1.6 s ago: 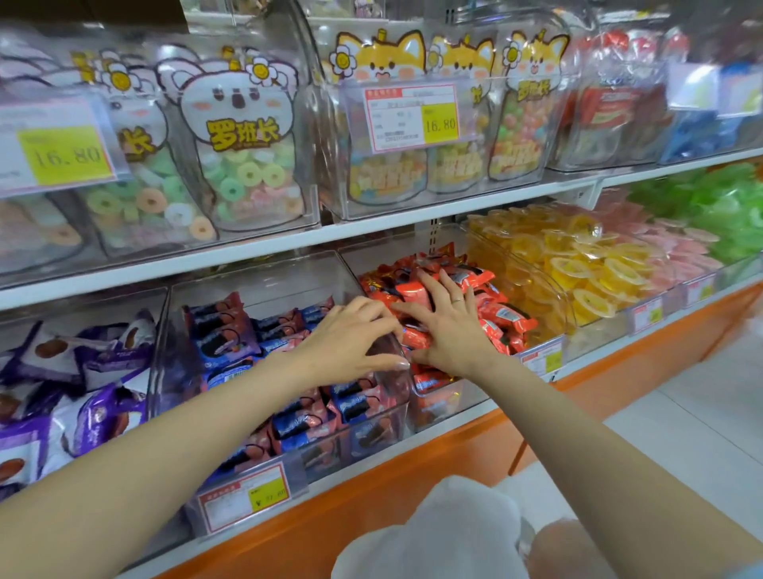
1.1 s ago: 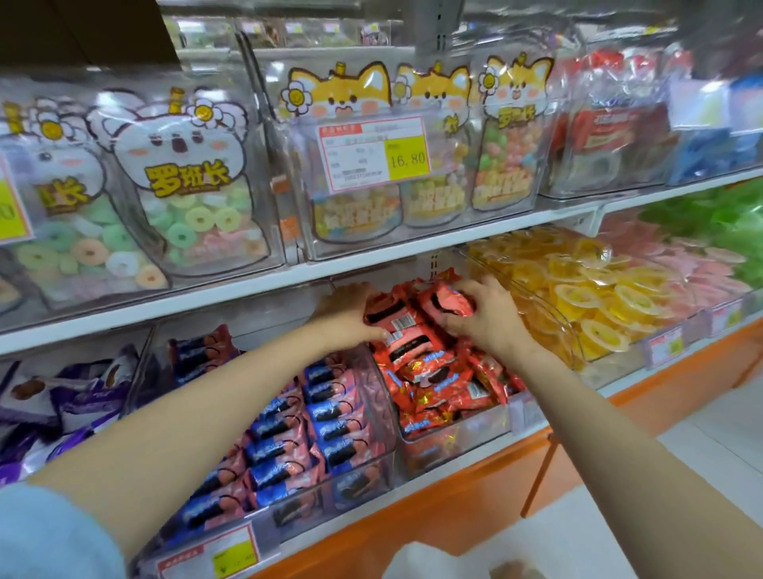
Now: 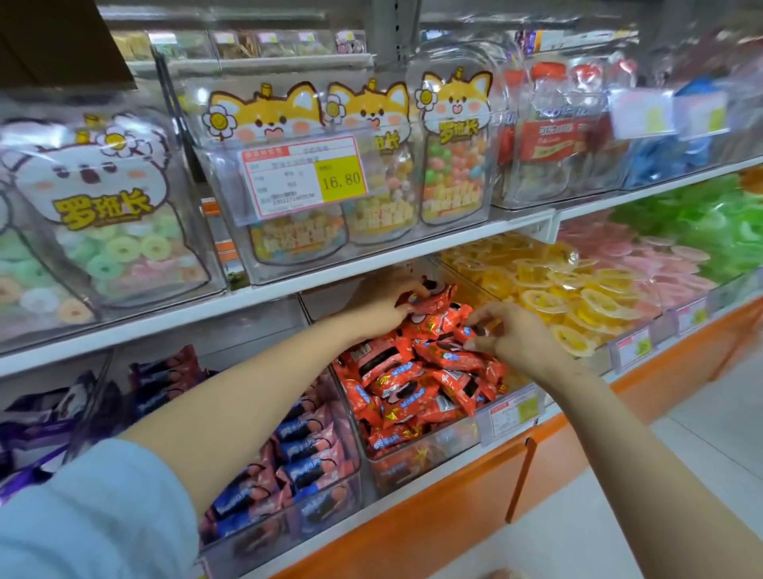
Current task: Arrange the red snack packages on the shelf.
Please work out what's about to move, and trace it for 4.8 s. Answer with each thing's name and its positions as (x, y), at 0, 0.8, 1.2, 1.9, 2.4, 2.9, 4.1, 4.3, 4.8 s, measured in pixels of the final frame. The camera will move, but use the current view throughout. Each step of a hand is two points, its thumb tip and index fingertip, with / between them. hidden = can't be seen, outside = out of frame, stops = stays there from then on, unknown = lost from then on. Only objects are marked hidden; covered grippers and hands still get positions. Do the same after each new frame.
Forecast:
red snack packet: hidden hidden hidden hidden hidden hidden (349, 355) (347, 355) (375, 344)
red snack packet: hidden hidden hidden hidden (393, 296) (452, 275) (403, 289) (403, 289) hidden
bunch of red snack packets: (434, 313) (396, 313) (387, 313) hidden hidden hidden hidden hidden hidden
left hand: (407, 303)/(425, 289) (371, 328)/(372, 299) (338, 348)/(336, 320) (328, 351)/(328, 337) (332, 353)/(328, 340) (355, 366)/(336, 346) (338, 395)/(331, 360) (331, 394)/(330, 362) (365, 367)/(344, 316)
right hand: (461, 344)/(465, 323) (400, 381)/(393, 340) (406, 357)/(409, 330) (340, 345)/(331, 329) (389, 307)/(377, 286) (461, 277)/(456, 254) (341, 373)/(330, 339) (343, 373)/(334, 359) (385, 318)/(387, 314)

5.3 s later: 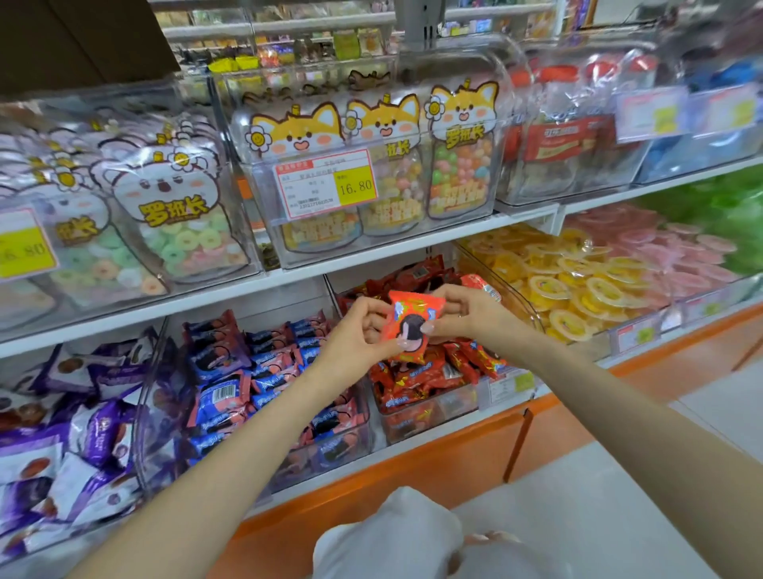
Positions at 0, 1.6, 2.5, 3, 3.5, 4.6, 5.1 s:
red snack packet: (411, 322) (360, 306) hidden hidden hidden hidden hidden
red snack packet: hidden (416, 324) (416, 324) (412, 330) (449, 303) hidden hidden
left hand: (413, 339)/(397, 314) (369, 307)/(369, 293) (366, 312)/(367, 292) (379, 313)/(387, 282) (363, 314)/(372, 298) unknown
right hand: (419, 331)/(427, 320) (446, 329)/(438, 325) (436, 329)/(430, 324) (412, 340)/(402, 306) (448, 283)/(447, 289) (404, 309)/(403, 293) (375, 366)/(369, 335)

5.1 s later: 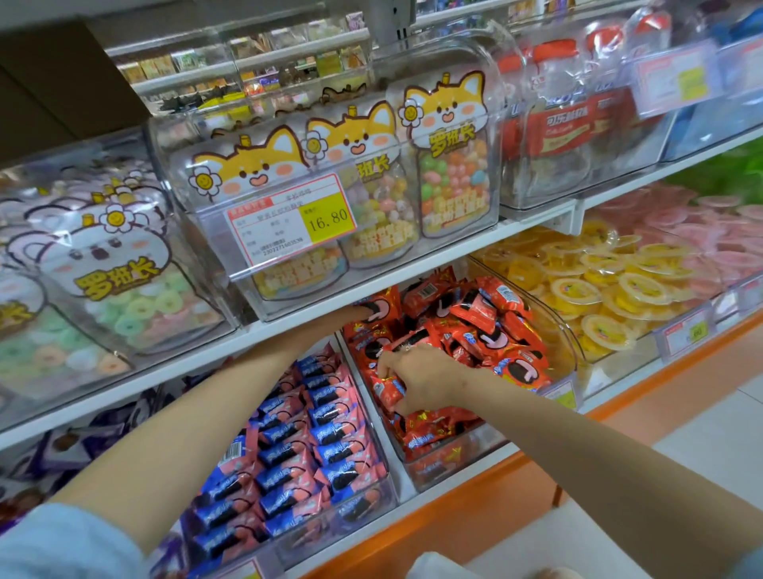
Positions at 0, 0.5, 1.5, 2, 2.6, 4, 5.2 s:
red snack packet: hidden (382, 339) (384, 360) (384, 360) (384, 360) hidden hidden
red snack packet: (389, 388) (433, 335) (421, 318) (406, 324) (390, 330) (391, 328) (397, 353)
red snack packet: hidden hidden (469, 325) (453, 320) (472, 317) (475, 315) (468, 326)
right hand: (391, 403)/(380, 368) (433, 333)/(420, 315) (470, 329)/(455, 319) (441, 341)/(458, 323) (460, 338)/(471, 322) (471, 334)/(463, 290) (468, 338)/(473, 306)

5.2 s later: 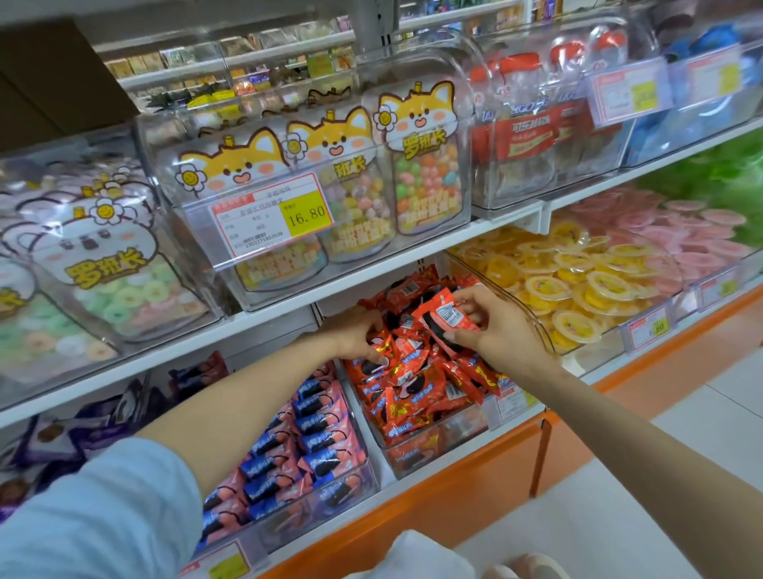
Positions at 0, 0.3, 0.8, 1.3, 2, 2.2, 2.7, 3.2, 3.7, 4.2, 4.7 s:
red snack packet: (378, 346) (375, 355) (370, 366) (370, 366) (370, 366) (370, 366) hidden hidden hidden hidden hidden
red snack packet: (445, 320) (444, 320) (437, 314) (425, 327) (417, 322) (399, 330) (375, 357) (375, 361) (377, 376) stops
red snack packet: hidden hidden hidden hidden hidden hidden hidden (415, 345) (439, 348) (413, 335) (364, 324)
left hand: (387, 361)/(380, 327) (380, 358)/(374, 331) (393, 304)/(387, 315) (422, 318)/(423, 323) (416, 325)/(409, 305) (407, 336)/(400, 314) (376, 358)/(370, 333) (373, 361)/(374, 340) (383, 373)/(372, 334) (412, 318)/(413, 331) (361, 326)/(351, 316)
right hand: (444, 331)/(449, 301) (443, 333)/(448, 303) (446, 329)/(449, 306) (435, 343)/(429, 350) (422, 331)/(417, 315) (420, 329)/(411, 308) (419, 350)/(407, 336) (421, 318)/(413, 320) (457, 332)/(451, 330) (445, 319)/(440, 317) (420, 403)/(419, 367)

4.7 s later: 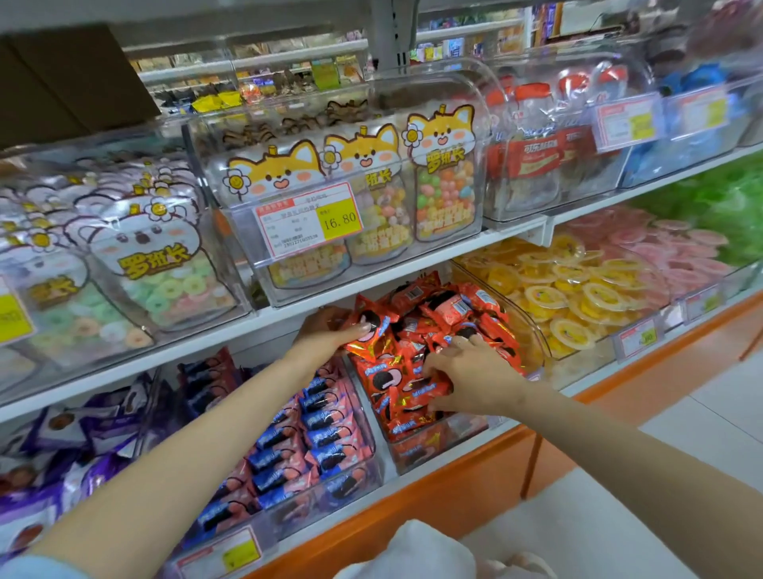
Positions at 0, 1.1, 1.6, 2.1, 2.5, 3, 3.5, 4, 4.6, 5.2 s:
red snack packet: (421, 389) (409, 326) (476, 343) (475, 348) (445, 362) (454, 361) (451, 362) (451, 363) (449, 362) (429, 348)
left hand: (371, 326)/(361, 317) (413, 346)/(406, 326) (384, 389)/(402, 384) (381, 394)/(393, 405) (383, 398)/(394, 403) (382, 400)/(407, 389) (387, 405)/(409, 388) (391, 419)/(421, 382) (382, 411)/(415, 386) (423, 338)/(429, 342)
right hand: (425, 401)/(424, 368) (404, 341)/(425, 335) (465, 341)/(485, 330) (469, 346)/(498, 344) (448, 362)/(447, 343) (452, 358)/(457, 343) (449, 360)/(456, 344) (450, 361)/(458, 350) (449, 357)/(450, 328) (437, 355)/(436, 338)

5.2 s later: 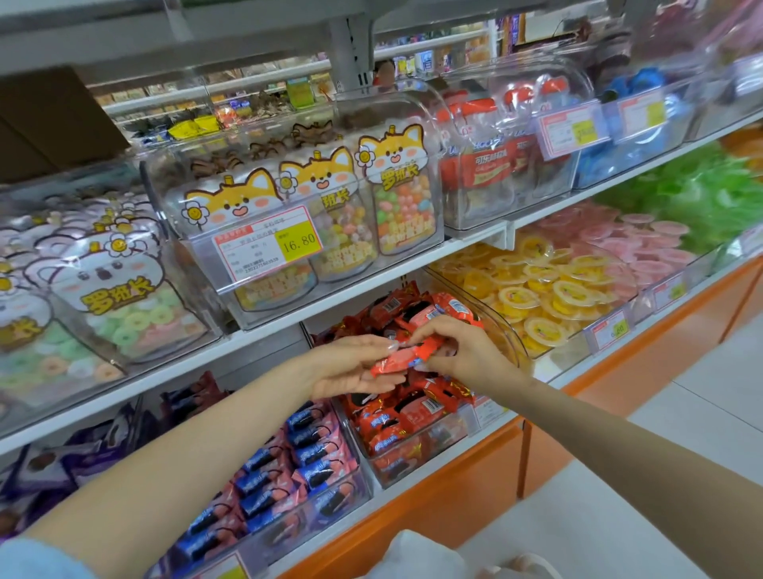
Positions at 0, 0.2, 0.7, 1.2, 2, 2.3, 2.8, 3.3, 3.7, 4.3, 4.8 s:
red snack packet: (405, 357) (409, 354) (372, 390) (362, 393) hidden hidden hidden hidden hidden hidden hidden
red snack packet: hidden hidden (407, 376) (381, 350) (371, 389) (370, 399) (370, 399) hidden hidden hidden hidden
red snack packet: hidden hidden hidden hidden (406, 381) (409, 359) (387, 357) (354, 348) (349, 324) (350, 353) (344, 353)
left hand: (399, 348)/(406, 351) (408, 343)/(409, 343) (367, 392)/(368, 372) (383, 369)/(376, 339) (373, 387)/(361, 368) (394, 363)/(396, 344) (359, 348)/(358, 324) (344, 351)/(359, 318) (362, 343)/(352, 316) (347, 344)/(345, 344) (393, 415)/(385, 385)
right hand: (413, 364)/(410, 346) (410, 346)/(417, 336) (412, 408)/(396, 383) (384, 368)/(394, 356) (401, 404)/(395, 377) (417, 365)/(403, 337) (392, 363)/(393, 341) (381, 392)/(367, 379) (384, 377)/(380, 358) (391, 413)/(382, 390) (425, 378)/(418, 364)

